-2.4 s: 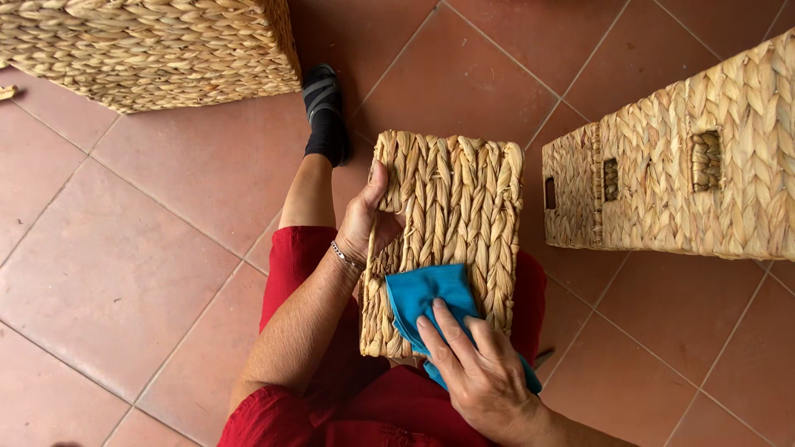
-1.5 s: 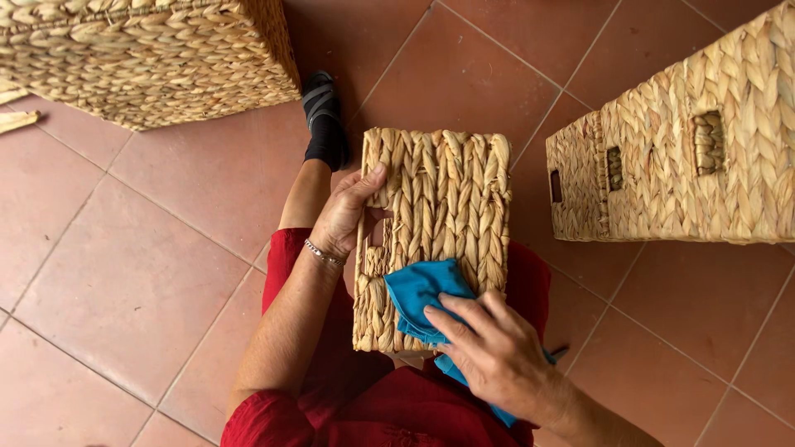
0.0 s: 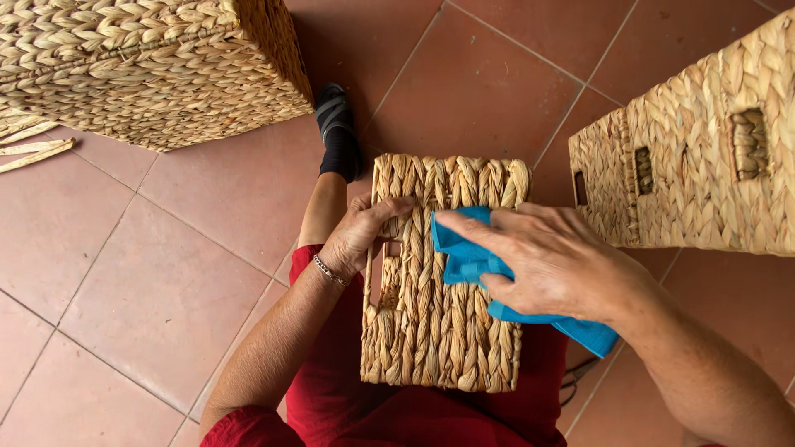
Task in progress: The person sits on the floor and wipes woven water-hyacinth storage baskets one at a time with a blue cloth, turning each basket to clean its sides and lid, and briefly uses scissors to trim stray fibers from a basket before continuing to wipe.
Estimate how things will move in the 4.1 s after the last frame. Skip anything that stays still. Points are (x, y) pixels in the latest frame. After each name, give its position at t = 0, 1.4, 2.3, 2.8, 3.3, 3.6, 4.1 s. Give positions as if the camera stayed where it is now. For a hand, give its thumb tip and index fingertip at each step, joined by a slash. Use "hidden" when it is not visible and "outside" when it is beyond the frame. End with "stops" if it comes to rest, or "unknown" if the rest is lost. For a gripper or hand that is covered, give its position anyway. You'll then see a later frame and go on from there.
small woven water-hyacinth basket: (445, 272) (446, 259) (450, 235) (458, 224) (450, 231) (458, 226) (434, 226)
blue cloth: (497, 271) (564, 184) (464, 139) (461, 332) (497, 161) (493, 316) (521, 245)
left hand: (402, 202)/(413, 203) (386, 249)/(407, 232) (385, 278)/(399, 278) (378, 270)/(404, 269) (370, 271)/(395, 277) (376, 274)/(399, 275) (367, 280)/(385, 277)
right hand: (501, 280)/(447, 212) (537, 172)/(559, 123) (468, 151)/(458, 123) (471, 366)/(450, 353) (479, 191)/(492, 161) (472, 351)/(479, 324) (532, 230)/(522, 221)

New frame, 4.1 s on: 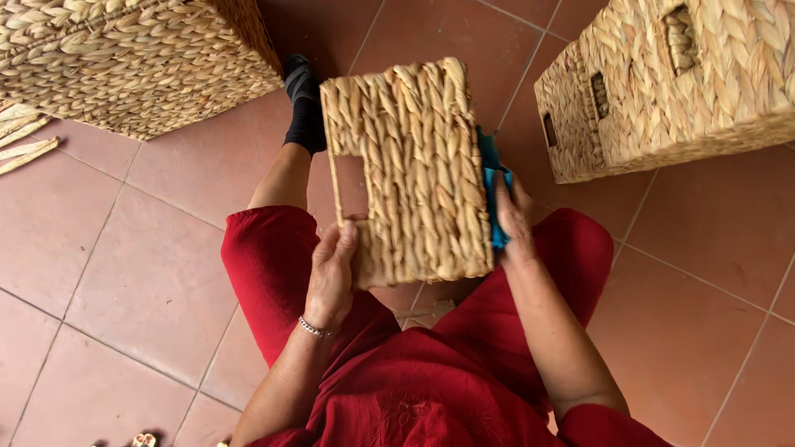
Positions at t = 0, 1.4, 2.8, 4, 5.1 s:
small woven water-hyacinth basket: (407, 174) (396, 159) (399, 164) (397, 157) (401, 166)
blue cloth: (494, 186) (329, 193) (485, 123) (334, 206) (440, 105)
left hand: (347, 228)/(365, 226) (295, 203)/(295, 188) (315, 206)/(299, 192) (311, 210)/(298, 190) (320, 210)/(302, 197)
right hand: (503, 169)/(493, 164) (344, 222)/(330, 201) (469, 135)/(485, 117) (359, 235)/(344, 213) (442, 120)/(441, 98)

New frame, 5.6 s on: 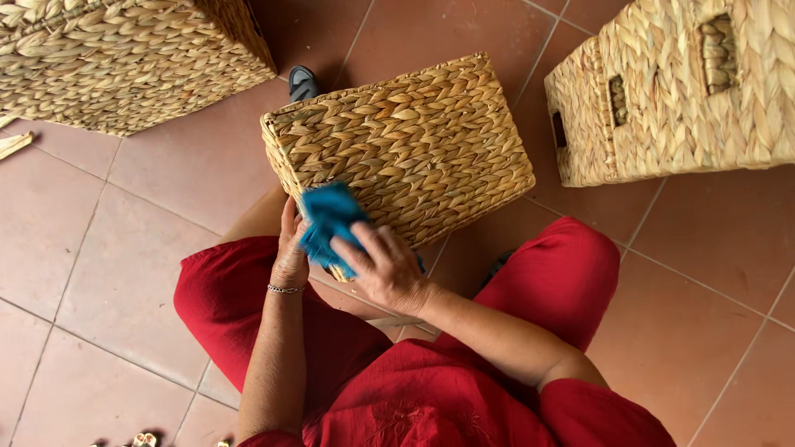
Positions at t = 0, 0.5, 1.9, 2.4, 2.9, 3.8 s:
small woven water-hyacinth basket: (397, 159) (396, 162) (426, 164) (433, 153) (430, 164) (436, 157)
blue cloth: (335, 226) (528, 151) (581, 123) (337, 214) (511, 88) (368, 183)
left hand: (309, 216)/(296, 193) (314, 205)/(293, 188) (323, 208)/(291, 193) (308, 207)/(300, 187) (316, 205)/(307, 189) (316, 209)/(306, 193)
right hand: (356, 258)/(342, 240) (523, 145)/(547, 127) (579, 118)/(605, 99) (339, 262)/(334, 229) (482, 124)/(496, 86) (369, 213)/(366, 204)

